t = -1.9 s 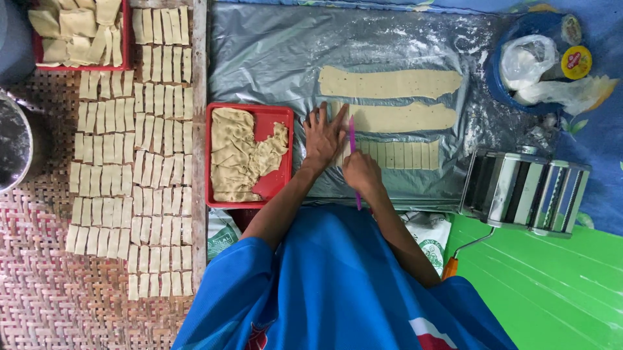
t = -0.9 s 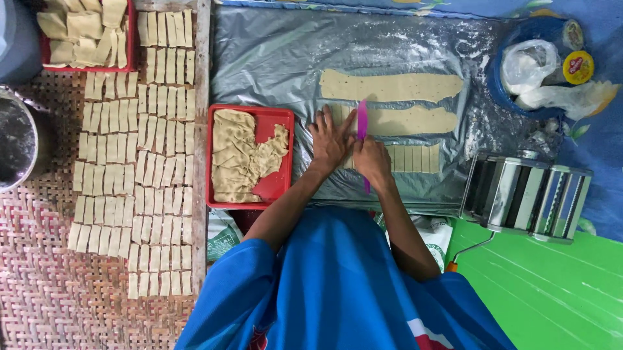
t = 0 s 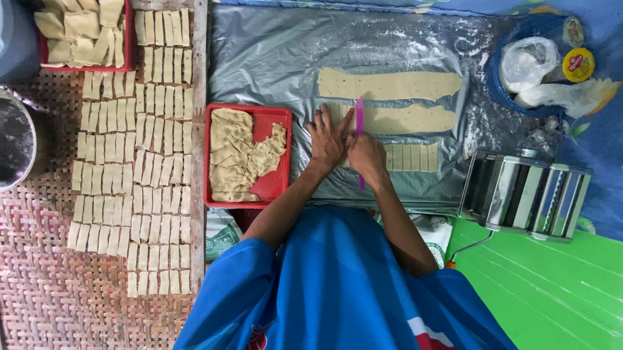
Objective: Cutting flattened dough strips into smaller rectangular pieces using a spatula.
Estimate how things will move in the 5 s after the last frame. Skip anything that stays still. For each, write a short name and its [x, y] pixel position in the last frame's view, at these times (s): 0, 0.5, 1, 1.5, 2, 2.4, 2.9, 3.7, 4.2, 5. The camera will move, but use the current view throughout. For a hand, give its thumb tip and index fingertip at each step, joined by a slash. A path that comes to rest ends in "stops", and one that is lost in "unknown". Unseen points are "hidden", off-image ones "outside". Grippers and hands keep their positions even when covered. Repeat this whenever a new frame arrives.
purple plastic spatula: [359, 124] [360, 136] [362, 155] [360, 129] [368, 127] [366, 126] [365, 127] [367, 148] [374, 123] [378, 154]
left hand: [351, 133]/[353, 108] [354, 133]/[354, 108] [354, 133]/[354, 108] [351, 136]/[352, 108] [360, 141]/[356, 111] [361, 141]/[357, 111] [357, 141]/[358, 114] [360, 144]/[357, 115] [349, 140]/[338, 116] [343, 176]/[347, 166]
right hand: [352, 137]/[354, 149] [354, 146]/[358, 162] [358, 168]/[362, 178] [350, 140]/[354, 155] [363, 143]/[366, 148] [360, 141]/[364, 147] [359, 142]/[361, 151] [363, 161]/[366, 169] [369, 140]/[368, 146] [371, 168]/[371, 176]

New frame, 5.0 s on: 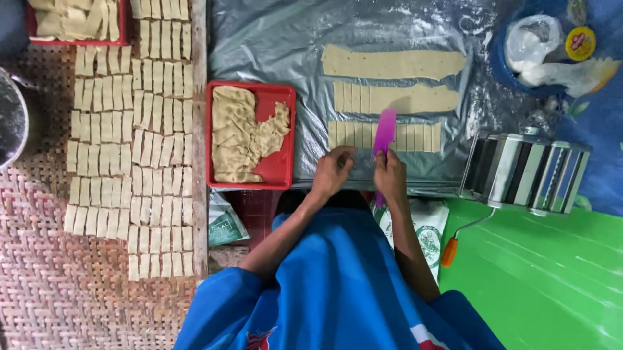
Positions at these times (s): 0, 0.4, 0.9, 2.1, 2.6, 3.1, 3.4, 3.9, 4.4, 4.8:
purple plastic spatula: [385, 139] [378, 112] [378, 109] [380, 118] [381, 136] [382, 122] [387, 118] [388, 118] [388, 118] [388, 123]
left hand: [351, 162]/[355, 152] [360, 132]/[365, 117] [370, 124]/[371, 102] [370, 123]/[375, 103] [371, 125]/[374, 106] [372, 128]/[375, 109] [373, 128]/[376, 109] [376, 131]/[381, 108] stops
right hand: [378, 153]/[378, 162] [378, 126]/[378, 135] [376, 124]/[378, 131] [374, 131]/[378, 140] [380, 151]/[379, 163] [377, 137]/[379, 151] [385, 133]/[383, 142] [385, 134]/[388, 141] [387, 136]/[386, 145] [385, 138]/[384, 152]

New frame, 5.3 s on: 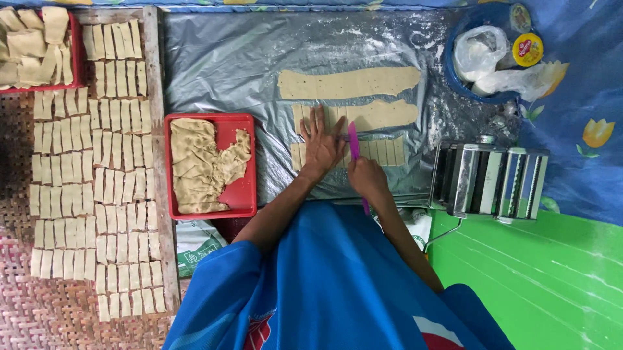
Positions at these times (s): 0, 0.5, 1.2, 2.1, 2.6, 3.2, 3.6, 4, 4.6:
purple plastic spatula: [354, 149] [354, 123] [359, 127] [360, 151] [356, 132] [365, 129] stops
left hand: [343, 140]/[344, 119] [343, 144]/[345, 120] [347, 139]/[350, 116] [348, 139]/[350, 118] [346, 142]/[351, 119] [354, 139]/[358, 118] stops
right hand: [354, 162]/[357, 175] [352, 139]/[355, 148] [357, 143]/[361, 152] [361, 165]/[365, 177] [354, 147]/[359, 156] [365, 144]/[368, 153] stops

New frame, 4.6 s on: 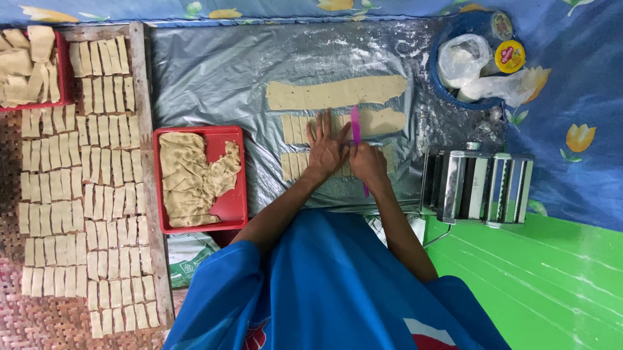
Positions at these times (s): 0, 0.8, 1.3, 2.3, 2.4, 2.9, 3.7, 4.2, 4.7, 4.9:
purple plastic spatula: [355, 133] [359, 148] [364, 130] [360, 130] [361, 131] [365, 156] [369, 130] [369, 128] [369, 142] [370, 151]
left hand: [348, 147]/[350, 123] [350, 144]/[350, 124] [354, 144]/[356, 122] [355, 145]/[356, 122] [355, 145]/[356, 122] [355, 146]/[356, 124] stops
right hand: [353, 148]/[358, 160] [357, 159]/[361, 173] [363, 145]/[366, 152] [356, 144]/[361, 155] [357, 146]/[360, 157] [364, 167]/[366, 181] [366, 144]/[372, 153] [369, 140]/[371, 154] [370, 151]/[367, 168] [369, 160]/[369, 176]

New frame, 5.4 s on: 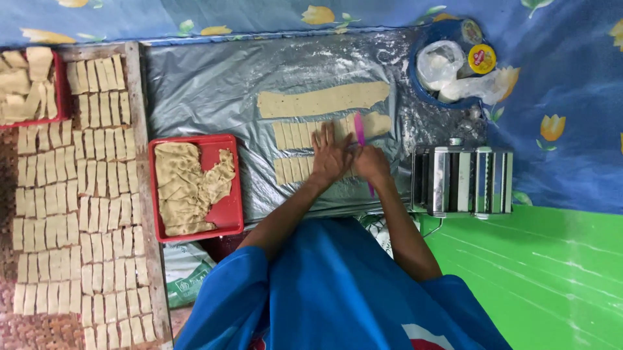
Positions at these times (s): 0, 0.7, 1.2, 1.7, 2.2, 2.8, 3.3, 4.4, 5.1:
purple plastic spatula: [360, 136] [364, 131] [361, 134] [361, 134] [367, 153] [375, 142] [369, 137] [372, 161] [377, 135]
right hand: [358, 148]/[362, 161] [363, 141]/[366, 152] [359, 147]/[362, 158] [360, 147]/[359, 158] [367, 166]/[368, 177] [372, 154]/[378, 166] [367, 148]/[371, 161] [375, 174]/[376, 184] [373, 146]/[378, 161]

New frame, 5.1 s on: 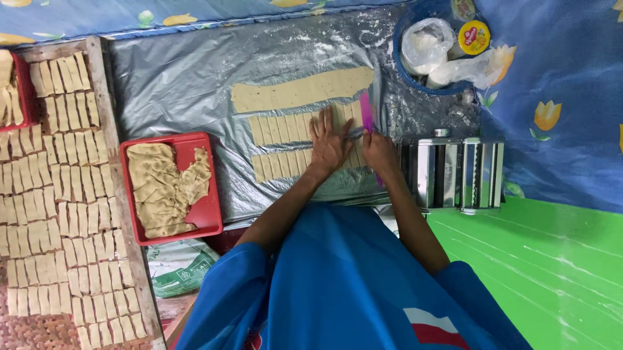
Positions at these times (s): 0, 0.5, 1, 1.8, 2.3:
purple plastic spatula: [367, 120] [365, 120] [368, 120] [416, 158] [418, 161]
left hand: [351, 141]/[352, 121] [351, 143]/[347, 121] [347, 139]/[343, 121] [368, 126]/[368, 111] [398, 99]/[384, 102]
right hand: [362, 132]/[369, 147] [363, 131]/[364, 146] [363, 133]/[367, 141] [411, 166]/[411, 189] [411, 174]/[406, 187]

